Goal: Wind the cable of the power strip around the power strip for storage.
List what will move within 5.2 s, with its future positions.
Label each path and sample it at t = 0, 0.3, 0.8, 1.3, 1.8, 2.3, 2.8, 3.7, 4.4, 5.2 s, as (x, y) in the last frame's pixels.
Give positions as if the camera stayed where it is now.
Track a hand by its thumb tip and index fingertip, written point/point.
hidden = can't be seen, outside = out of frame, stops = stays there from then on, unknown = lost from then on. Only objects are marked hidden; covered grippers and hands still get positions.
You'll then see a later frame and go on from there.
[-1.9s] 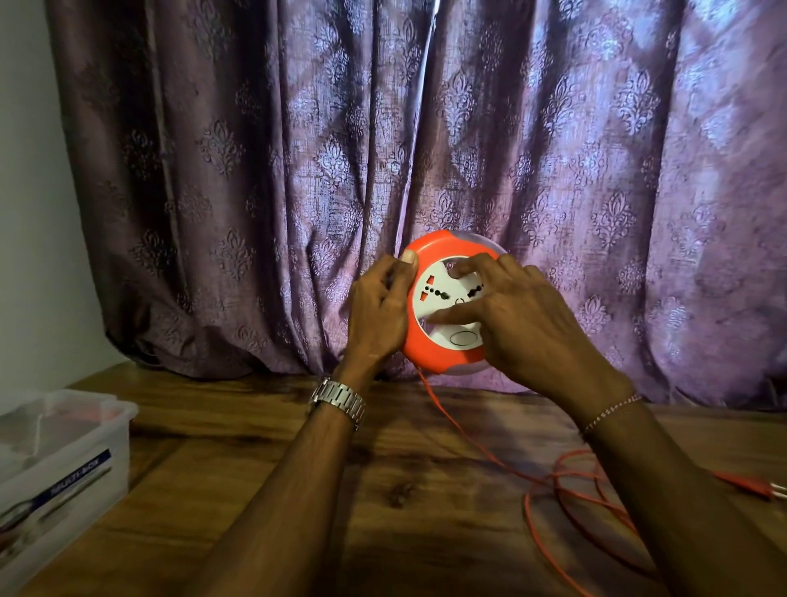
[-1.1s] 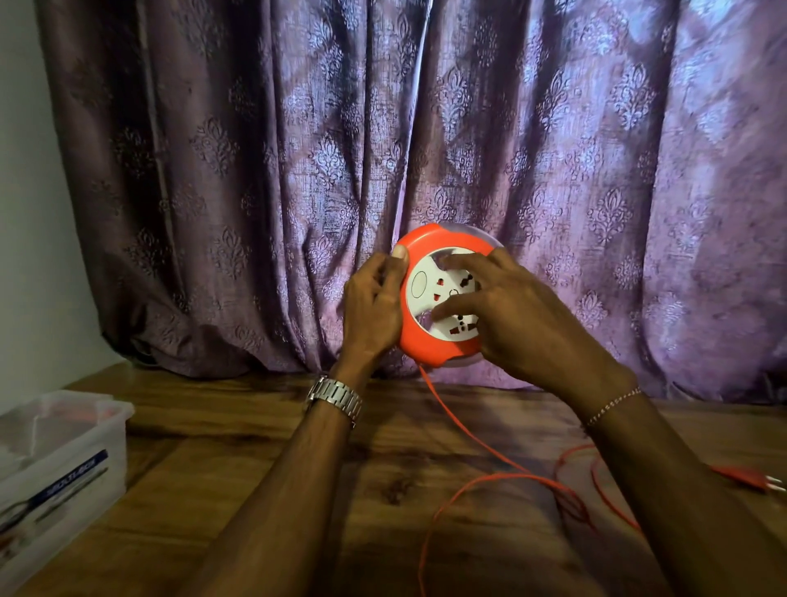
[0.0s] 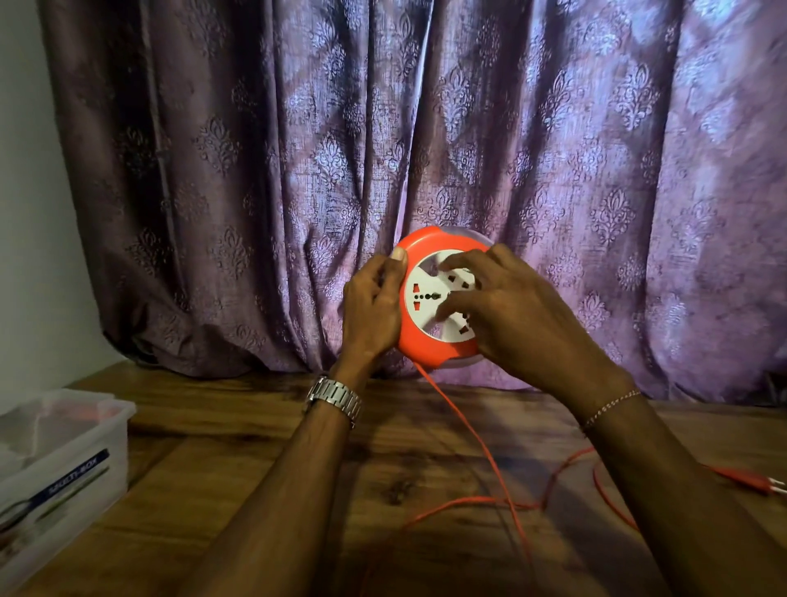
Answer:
right hand: (467, 318)/(441, 315) (455, 323)/(431, 324) (438, 309)/(461, 266) (466, 344)/(432, 320) (434, 317)/(452, 261) (471, 324)/(436, 316) (461, 329)/(440, 281) (464, 324)/(432, 298) (461, 301)/(448, 286) (433, 311)/(454, 257)

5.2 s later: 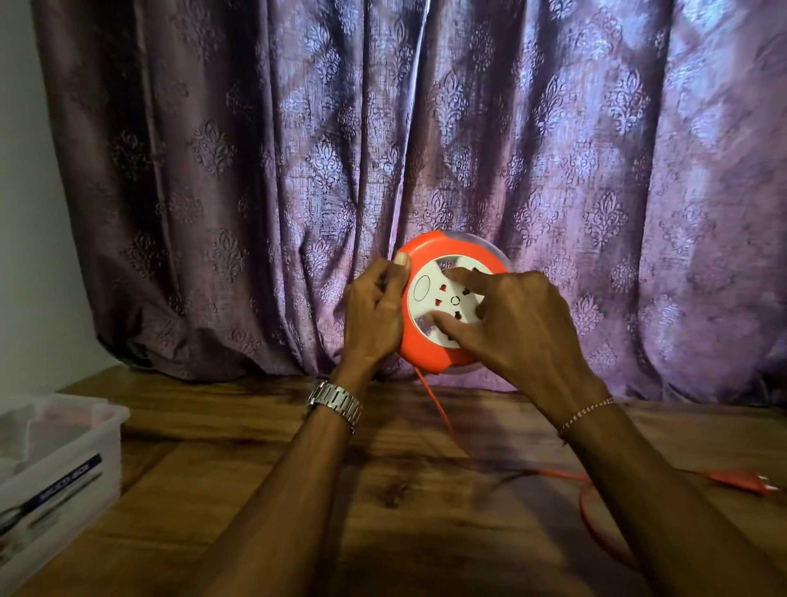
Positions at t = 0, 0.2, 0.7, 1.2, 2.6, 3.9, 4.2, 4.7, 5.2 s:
right hand: (427, 314)/(448, 260) (449, 303)/(449, 281) (462, 323)/(425, 303) (427, 334)/(447, 280) (468, 303)/(456, 291) (431, 327)/(459, 276) (467, 326)/(436, 323) (466, 329)/(426, 310) (426, 317)/(454, 263)

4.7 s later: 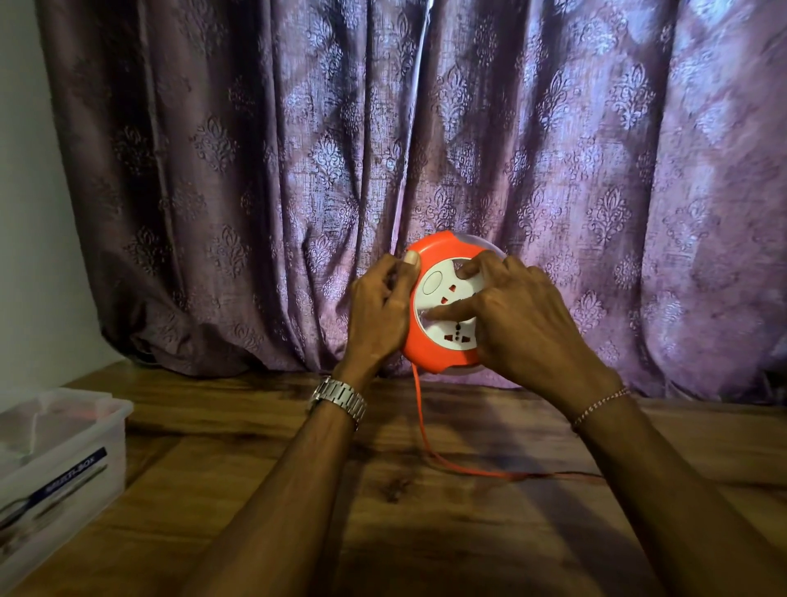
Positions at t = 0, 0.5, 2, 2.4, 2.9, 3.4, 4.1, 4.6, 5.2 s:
round orange and white power strip reel: (457, 302) (461, 297) (458, 298) (458, 300) (459, 298) (457, 300) (458, 309) (450, 306) (444, 291)
left hand: (412, 253)/(408, 291) (410, 249)/(406, 288) (407, 252)/(403, 290) (409, 254)/(403, 290) (407, 253)/(401, 291) (409, 254)/(412, 288) (415, 259)/(412, 295) (404, 258)/(402, 295) (392, 242)/(389, 283)
right hand: (469, 325)/(429, 306) (429, 312)/(457, 259) (448, 308)/(452, 279) (464, 314)/(432, 312) (434, 321)/(449, 264) (471, 329)/(434, 320) (470, 337)/(443, 293) (449, 335)/(443, 273) (473, 263)/(502, 249)

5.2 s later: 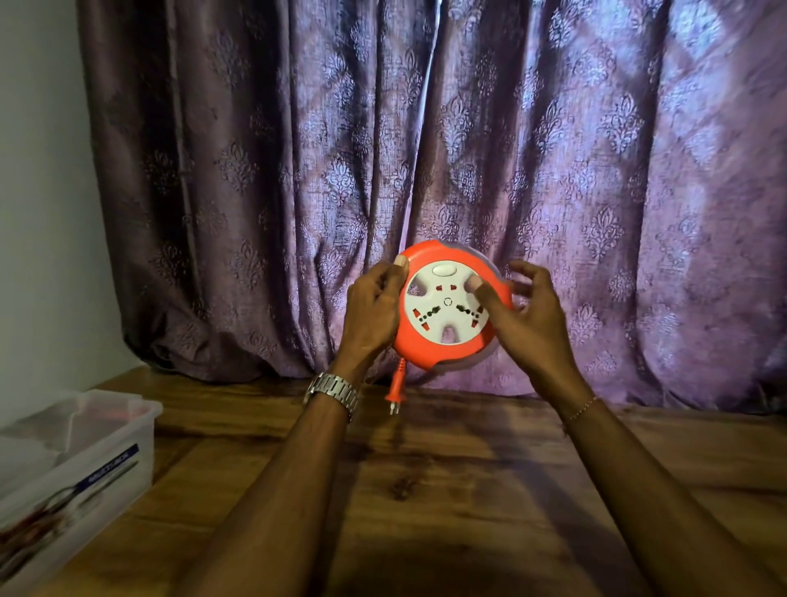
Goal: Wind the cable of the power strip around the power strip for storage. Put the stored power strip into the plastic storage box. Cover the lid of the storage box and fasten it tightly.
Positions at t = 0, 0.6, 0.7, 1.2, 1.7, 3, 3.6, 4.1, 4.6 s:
round orange and white power strip reel: (448, 303) (391, 320) (367, 328) (246, 355) (298, 369) (468, 355) (435, 454) stops
clear plastic storage box with red latches: (66, 474) (66, 474) (66, 474) outside (135, 503) (465, 482) (462, 479) (460, 480) (460, 487)
left hand: (399, 258)/(397, 296) (328, 278)/(339, 316) (288, 284)/(302, 327) (89, 458)/(51, 445) (192, 472)/(169, 477) (409, 488)/(401, 406) (406, 492)/(387, 398) (402, 493)/(385, 402) (245, 463)/(220, 397)
right hand: (473, 278)/(501, 265) (407, 295)/(413, 298) (383, 300)/(389, 304) (263, 325)/(272, 328) (314, 335)/(314, 342) (467, 322)/(467, 325) (431, 423)/(438, 433) (432, 437)/(484, 444) (254, 404)/(288, 373)

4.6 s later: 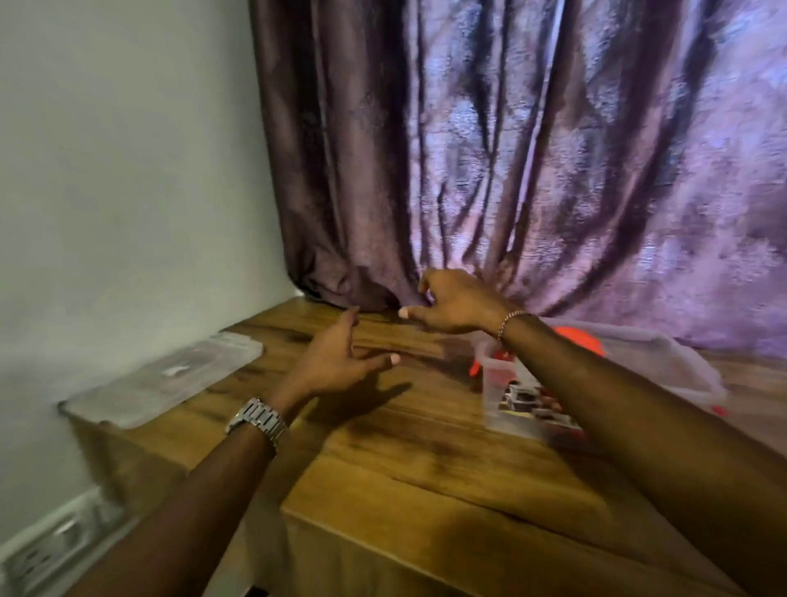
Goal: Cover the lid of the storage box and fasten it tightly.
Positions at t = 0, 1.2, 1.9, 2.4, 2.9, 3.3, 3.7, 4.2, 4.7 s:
clear plastic storage box with red latches: (600, 388) (600, 388) (600, 388) (600, 388) (600, 388) (600, 388) (600, 388) (600, 388) (579, 398)
clear plastic box lid: (170, 377) (193, 344) (391, 270) (581, 302) (594, 343) (594, 347) stops
left hand: (396, 356)/(373, 308) (145, 377)/(95, 346) (308, 250)/(337, 251) (484, 291)/(503, 278) (492, 323)/(510, 316) (491, 328)/(498, 327) (497, 333)/(491, 332) (499, 343)/(495, 338) (489, 338)/(493, 336)
right hand: (401, 312)/(425, 292) (253, 304)/(264, 316) (502, 225)/(480, 242) (666, 302)/(651, 307) (675, 339)/(657, 351) (673, 341)/(665, 360) (661, 338)/(662, 368) (663, 358)/(646, 354) (669, 350)/(662, 363)

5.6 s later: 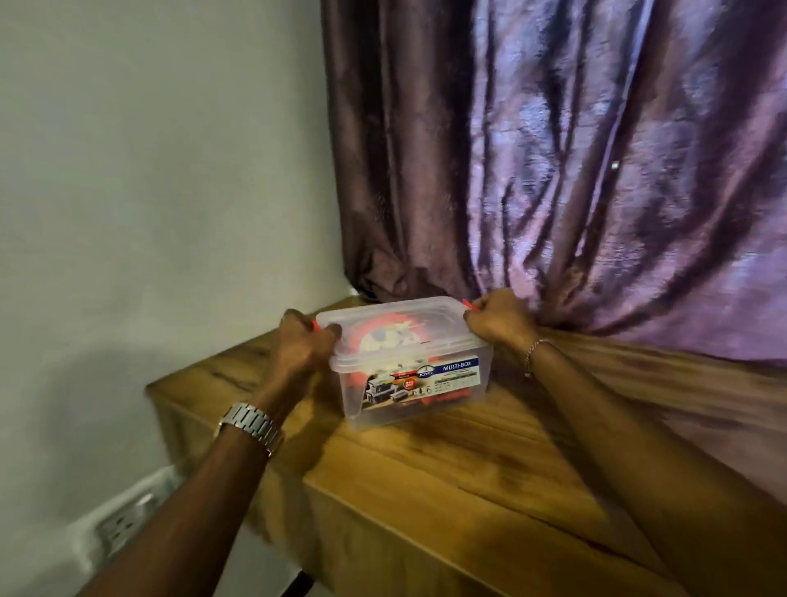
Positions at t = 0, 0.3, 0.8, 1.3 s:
round orange and white power strip reel: (391, 350) (300, 346) (229, 345) (212, 345)
clear plastic storage box with red latches: (412, 372) (313, 366) (237, 360) (223, 357)
clear plastic box lid: (401, 329) (305, 326) (229, 326) (213, 326)
left hand: (335, 325)/(321, 330) (240, 335)/(233, 352) (165, 333)/(154, 352) (148, 330)/(127, 346)
right hand: (469, 316)/(472, 324) (376, 308)/(368, 301) (296, 292)/(301, 292) (279, 292)/(286, 294)

